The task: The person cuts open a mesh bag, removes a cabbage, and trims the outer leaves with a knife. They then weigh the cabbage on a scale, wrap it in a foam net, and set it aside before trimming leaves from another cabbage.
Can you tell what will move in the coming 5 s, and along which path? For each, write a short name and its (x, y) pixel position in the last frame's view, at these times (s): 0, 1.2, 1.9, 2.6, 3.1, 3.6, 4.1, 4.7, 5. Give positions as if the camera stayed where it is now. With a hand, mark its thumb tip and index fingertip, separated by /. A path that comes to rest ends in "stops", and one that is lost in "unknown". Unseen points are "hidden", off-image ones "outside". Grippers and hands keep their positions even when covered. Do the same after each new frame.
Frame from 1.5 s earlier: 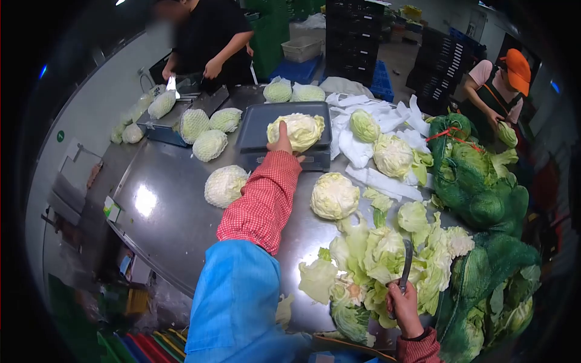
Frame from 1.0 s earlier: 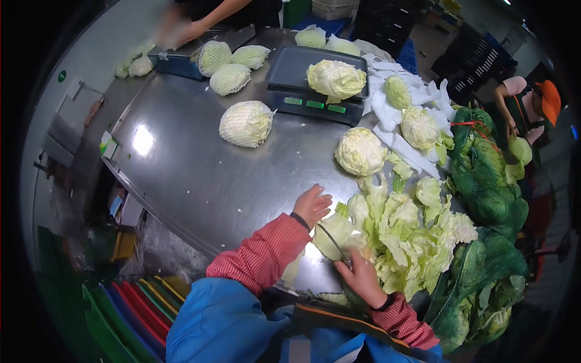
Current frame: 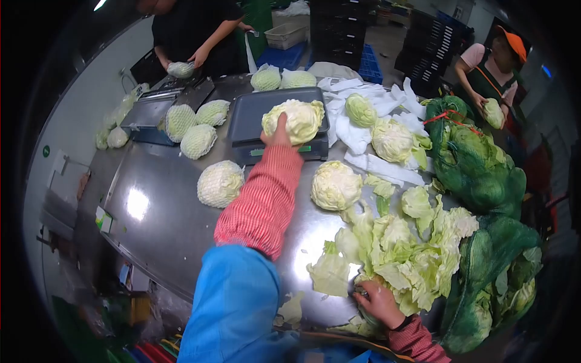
curved knife: hidden (395, 263) (408, 255) (411, 252) (411, 264) (401, 254) (424, 257) (442, 259) (420, 272)
pale trimmed cabbage: (293, 122) (362, 280) (364, 289) (362, 300) (360, 304) (346, 280) (270, 225) (286, 184) (286, 184)
pile of loose cabbage leaves: (399, 256) (399, 256) (399, 256) (399, 256) (399, 256) (399, 256) (399, 256) (381, 263) (373, 261)
left hand: (286, 113)/(270, 127) (363, 291)/(343, 246) (363, 307)/(349, 257) (355, 315)/(355, 262) (357, 310)/(362, 267) (364, 282)/(371, 259) (257, 228)/(276, 215) (366, 278)/(354, 243) (381, 288)/(371, 253)
right hand: (356, 295)/(360, 284) (394, 274)/(402, 258) (402, 281)/(403, 268) (407, 282)/(406, 278) (405, 271)/(410, 266) (394, 282)/(390, 268) (419, 276)/(433, 257) (438, 269)/(443, 260) (414, 285)/(412, 273)

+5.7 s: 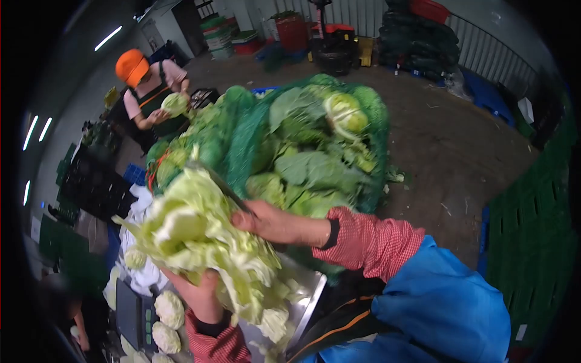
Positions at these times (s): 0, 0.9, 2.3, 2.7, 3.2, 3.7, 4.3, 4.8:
curved knife: (227, 192) (375, 69) (321, 199) (282, 159) (262, 229) (253, 264) (232, 269) (228, 276)
pile of loose cabbage leaves: (207, 238) (348, 79) hidden hidden hidden hidden hidden hidden
large green cabbage: hidden hidden (318, 226) (255, 201) (229, 300) (242, 292) (229, 300) (226, 296)
left hand: (205, 268)/(160, 244) (365, 49)/(352, 34) (289, 217)/(288, 227) (217, 217)/(207, 204) (236, 319)/(230, 318) (219, 303)/(225, 299) (215, 305)/(202, 306) (213, 297)/(201, 304)
right hand: (230, 219)/(222, 220) (372, 67)/(369, 79) (331, 212)/(339, 219) (291, 206)/(281, 163) (219, 281)/(219, 269) (253, 276)/(260, 261) (248, 272)/(245, 269) (246, 273)/(238, 269)

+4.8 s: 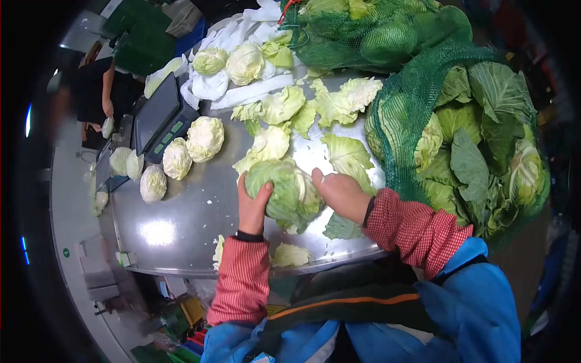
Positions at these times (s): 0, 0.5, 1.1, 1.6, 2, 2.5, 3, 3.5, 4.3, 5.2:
curved knife: (306, 176) (293, 176) (289, 167) (300, 161) (272, 140) (300, 99) (301, 170) (313, 169) (308, 185) (318, 145)
large green cabbage: (283, 192) (282, 190) (275, 187) (273, 191) (277, 195) (295, 215) (300, 213) (289, 223) (306, 226) (297, 229)
pale cabbage leaf: hidden hidden hidden hidden hidden (289, 144) (285, 122) stops
left hand: (270, 186)/(247, 173) (271, 170)/(254, 159) (255, 162)/(251, 156) (252, 170)/(247, 162) (257, 181)/(247, 170) (277, 241)/(259, 218) (286, 202)/(272, 189) (269, 228)/(259, 235) (301, 219)/(277, 203) (290, 231)/(257, 213)
right hand: (326, 188)/(322, 178) (317, 191)/(315, 184) (307, 189)/(302, 182) (311, 193)/(322, 175) (285, 166)/(290, 152) (298, 138)/(304, 121) (302, 187)/(309, 166) (302, 190)/(321, 165) (322, 210)/(323, 185) (319, 171)/(331, 148)

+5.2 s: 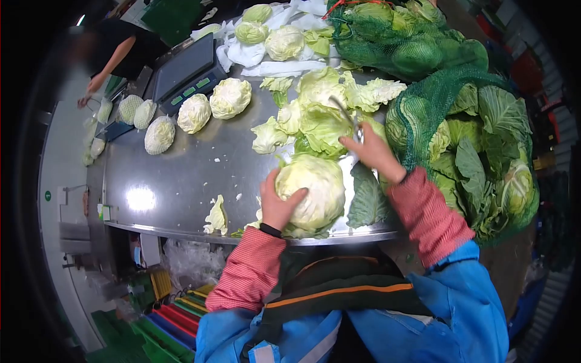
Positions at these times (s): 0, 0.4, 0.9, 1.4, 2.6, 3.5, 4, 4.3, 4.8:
curved knife: (348, 118) (352, 180) hidden hidden (360, 168) (356, 131) (353, 152) (351, 164) (362, 119)
large green cabbage: (310, 192) (324, 196) (331, 193) (318, 193) (329, 187) (327, 195) (322, 201) (322, 202) (293, 192)
left hand: (304, 193)/(274, 169) (310, 186)/(302, 177) (319, 186)/(300, 176) (302, 196)/(283, 181) (318, 181)/(294, 174) (308, 201)/(285, 178) (310, 195)/(296, 178) (309, 203)/(296, 176) (261, 192)/(280, 175)
right hand: (344, 140)/(356, 125) (364, 195)/(368, 192) (377, 170)/(382, 171) (354, 160)/(360, 151) (369, 190)/(372, 187) (359, 147)/(362, 139) (342, 179)/(360, 140) (347, 190)/(349, 173) (361, 157)/(356, 145)

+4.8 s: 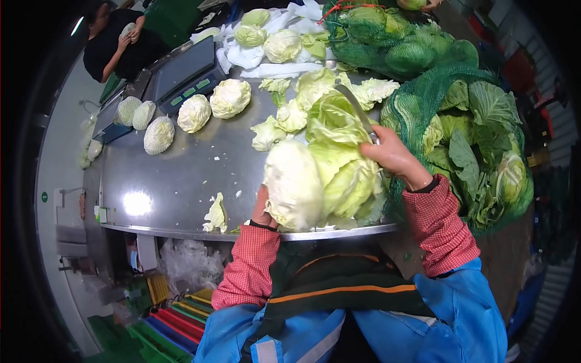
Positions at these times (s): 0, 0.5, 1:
curved knife: (360, 113) (340, 121) (326, 175)
large green cabbage: (294, 184) (305, 157) (307, 182)
left hand: (263, 183)/(281, 169) (257, 168)/(266, 143) (293, 179)/(276, 175)
right hand: (359, 147)/(354, 137) (344, 147)/(331, 147) (350, 187)/(353, 187)

